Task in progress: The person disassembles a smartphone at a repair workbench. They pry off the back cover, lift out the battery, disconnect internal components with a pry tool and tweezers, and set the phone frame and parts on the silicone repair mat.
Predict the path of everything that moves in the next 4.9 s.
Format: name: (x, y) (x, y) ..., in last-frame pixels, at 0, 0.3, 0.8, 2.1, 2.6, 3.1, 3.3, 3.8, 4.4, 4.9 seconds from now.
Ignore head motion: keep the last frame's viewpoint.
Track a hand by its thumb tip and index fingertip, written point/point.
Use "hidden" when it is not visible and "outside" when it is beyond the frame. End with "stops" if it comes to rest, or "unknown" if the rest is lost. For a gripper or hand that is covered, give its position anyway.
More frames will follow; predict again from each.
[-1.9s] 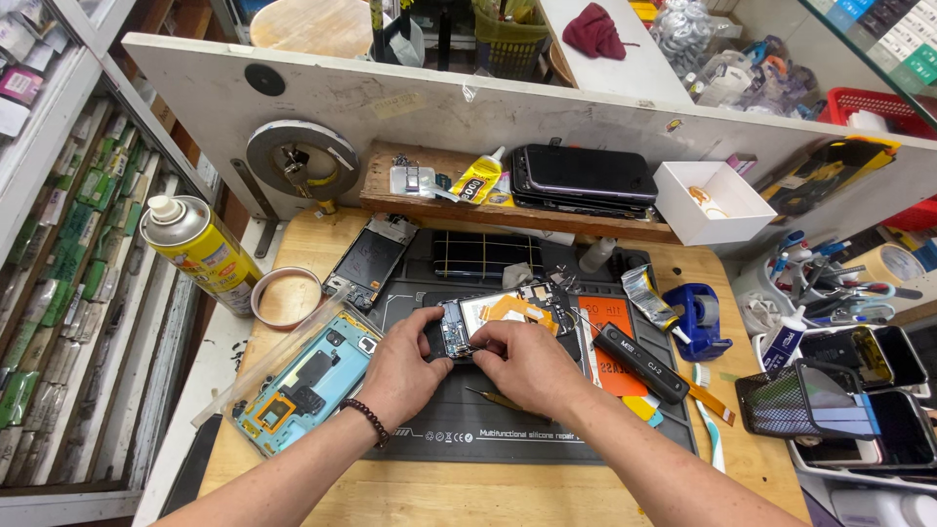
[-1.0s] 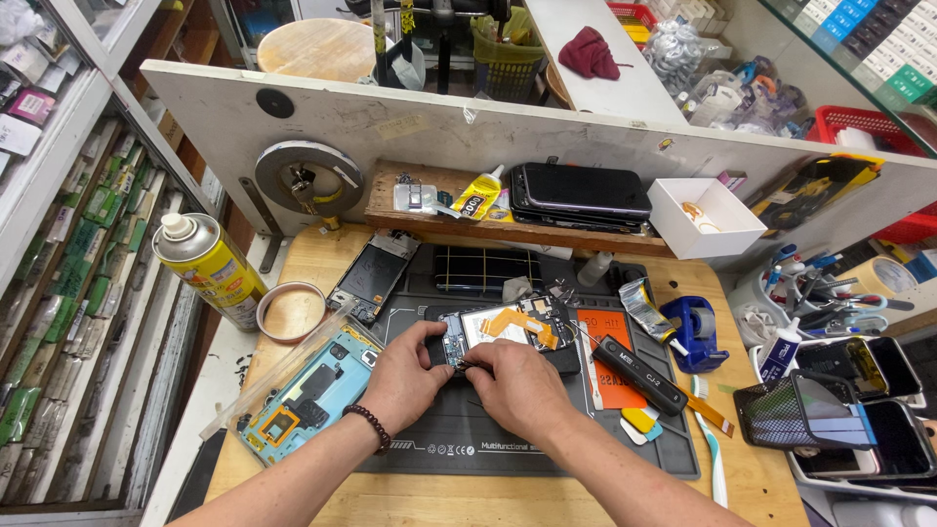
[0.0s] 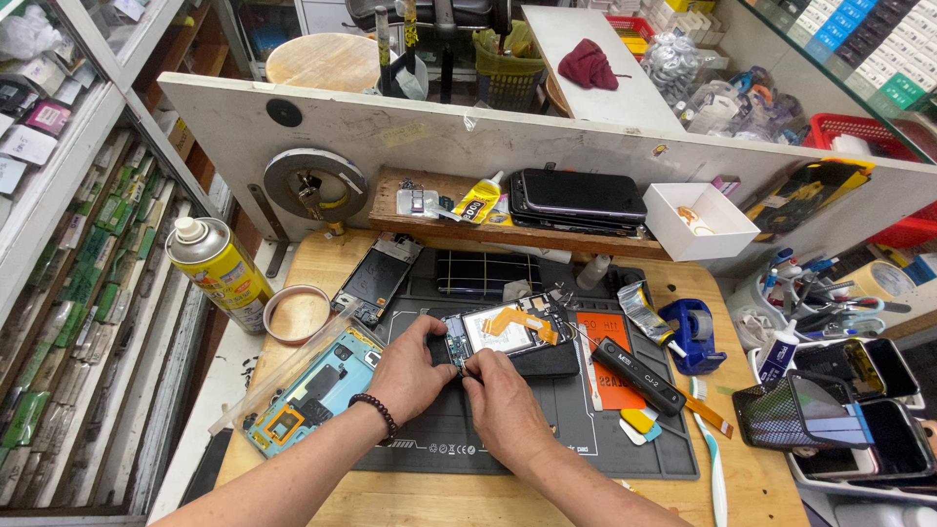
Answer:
small dark phone speaker module: (457, 344) (456, 343) (458, 345) (466, 348) (466, 350) (465, 349) (464, 343) (460, 339) (459, 340) (479, 317)
left hand: (454, 373)/(441, 333) (452, 368)/(439, 333) (452, 342)/(446, 332) (461, 346)/(452, 338) (460, 345)/(454, 339) (464, 349)/(457, 343) (468, 358)/(455, 342) (469, 358)/(460, 342) (464, 360)/(456, 343) (485, 328)/(479, 310)
right hand: (466, 383)/(472, 377) (468, 376)/(477, 371) (475, 375)/(476, 368) (483, 378)/(486, 371) (480, 379)/(481, 361) (493, 369)/(495, 363) (494, 367)/(501, 345) (502, 385)/(499, 346) (501, 388)/(498, 348) (518, 371)/(517, 327)

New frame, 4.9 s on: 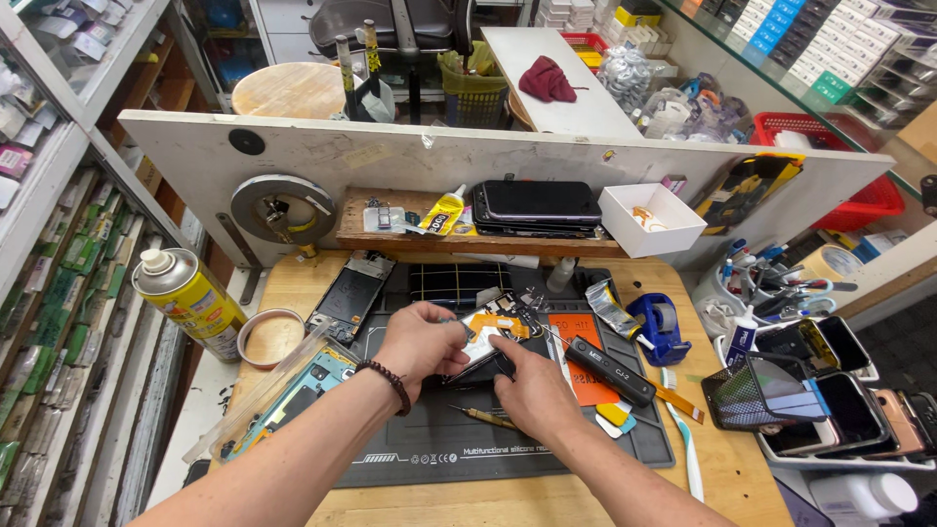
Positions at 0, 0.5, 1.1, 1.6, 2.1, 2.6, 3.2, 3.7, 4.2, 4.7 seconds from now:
orange flex ribbon cable: (496, 321) (496, 321) (496, 321) (496, 321) (496, 321) (496, 321) (489, 322) (478, 322) (297, 399) (331, 408)
small dark phone speaker module: (457, 328) (406, 330) (264, 443) hidden hidden hidden hidden hidden hidden hidden
black curved tweezers: hidden hidden hidden hidden (543, 351) (521, 329) (516, 319) (502, 308) (524, 323) (545, 337)
left hand: (463, 338)/(456, 321) (409, 339)/(404, 322) (287, 440)/(245, 428) (358, 411)/(358, 414) (467, 368)/(448, 329) (471, 342)/(459, 314) (481, 347)/(469, 312) (474, 332)/(471, 327) (285, 426)/(279, 411) (312, 435)/(310, 419)
right hand: (498, 378)/(495, 335) (505, 364)/(517, 316) (488, 356)/(492, 317) (517, 357)/(517, 347) (529, 356)/(531, 353) (507, 338)/(512, 322) (507, 336)/(509, 318) (492, 334)/(497, 325) (481, 362)/(482, 355) (529, 343)/(532, 343)

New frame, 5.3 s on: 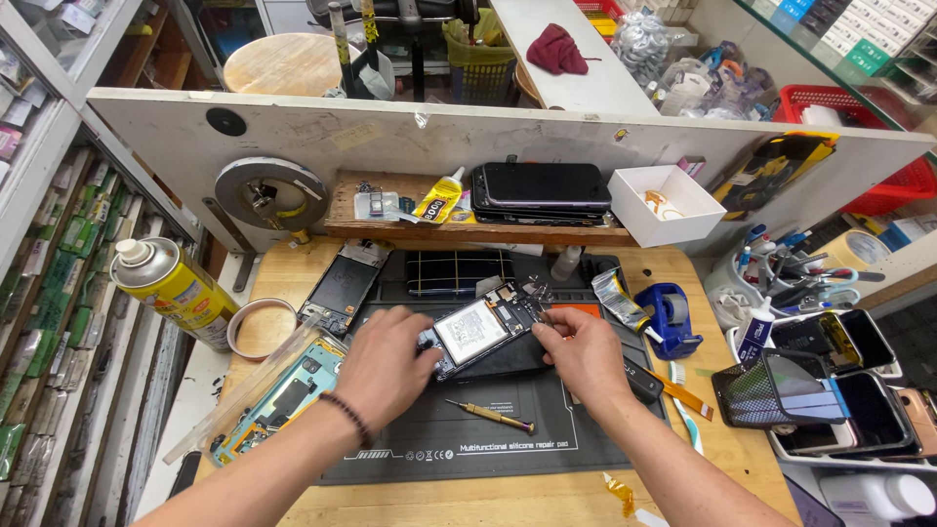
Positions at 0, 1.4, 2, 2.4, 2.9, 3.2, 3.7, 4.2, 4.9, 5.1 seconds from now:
opened smartphone frame with white battery: (474, 331) (474, 337) (462, 317) (462, 329) (460, 328) (451, 337) (445, 344) (464, 362) (479, 341) (478, 343)
black curved tweezers: (546, 318) (527, 341) (517, 336) (520, 352) (512, 356) (508, 361) (501, 368) (510, 336) (529, 319) (523, 326)
left hand: (436, 352)/(426, 328) (449, 343)/(464, 340) (435, 328)/(458, 321) (432, 342)/(458, 332) (431, 340)/(452, 332) (436, 339)/(447, 331) (430, 323)/(446, 321) (452, 336)/(467, 334) (460, 344)/(473, 349) (455, 357)/(471, 355)
right hand: (537, 328)/(541, 320) (498, 346)/(501, 350) (502, 333)/(495, 348) (500, 360)/(493, 359) (493, 365)/(484, 363) (482, 368)/(473, 365) (470, 379)/(468, 373) (481, 336)/(482, 347) (508, 312)/(506, 326) (503, 327)/(506, 337)

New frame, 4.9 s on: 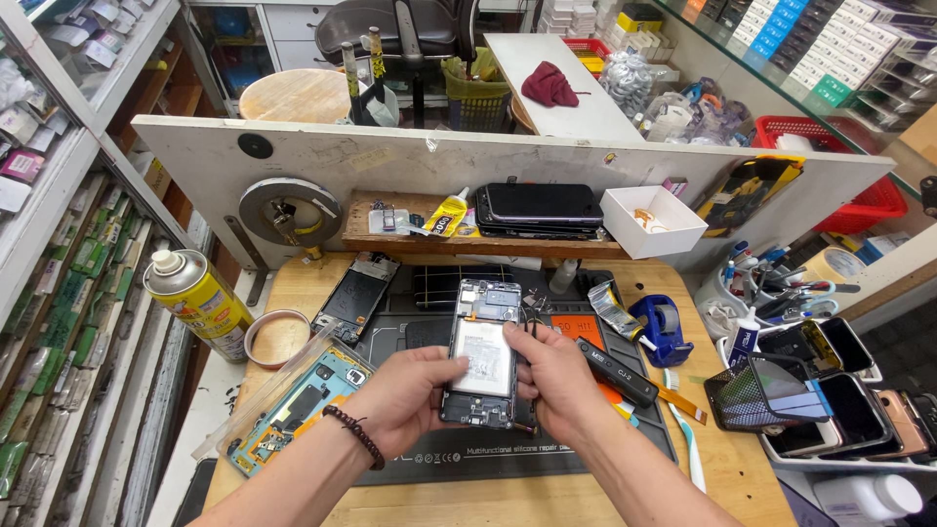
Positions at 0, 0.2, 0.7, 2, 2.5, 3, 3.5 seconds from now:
opened smartphone frame with white battery: (482, 353) (481, 355) (481, 351) (442, 356) (464, 357) (483, 339) (487, 340)
black curved tweezers: (530, 328) (524, 335) (523, 344) (570, 355) (574, 364) (578, 373) (583, 383)
left hand: (464, 354)/(476, 360) (459, 368)/(474, 366) (458, 384)/(477, 361) (422, 377)/(432, 366) (438, 375)/(447, 366) (295, 350)/(286, 350) (301, 449)/(299, 365)
right hand: (510, 324)/(508, 337) (504, 338)/(508, 348) (503, 343)/(502, 355) (568, 369)/(573, 362) (484, 354)/(478, 351) (493, 331)/(498, 326) (385, 413)/(377, 380)

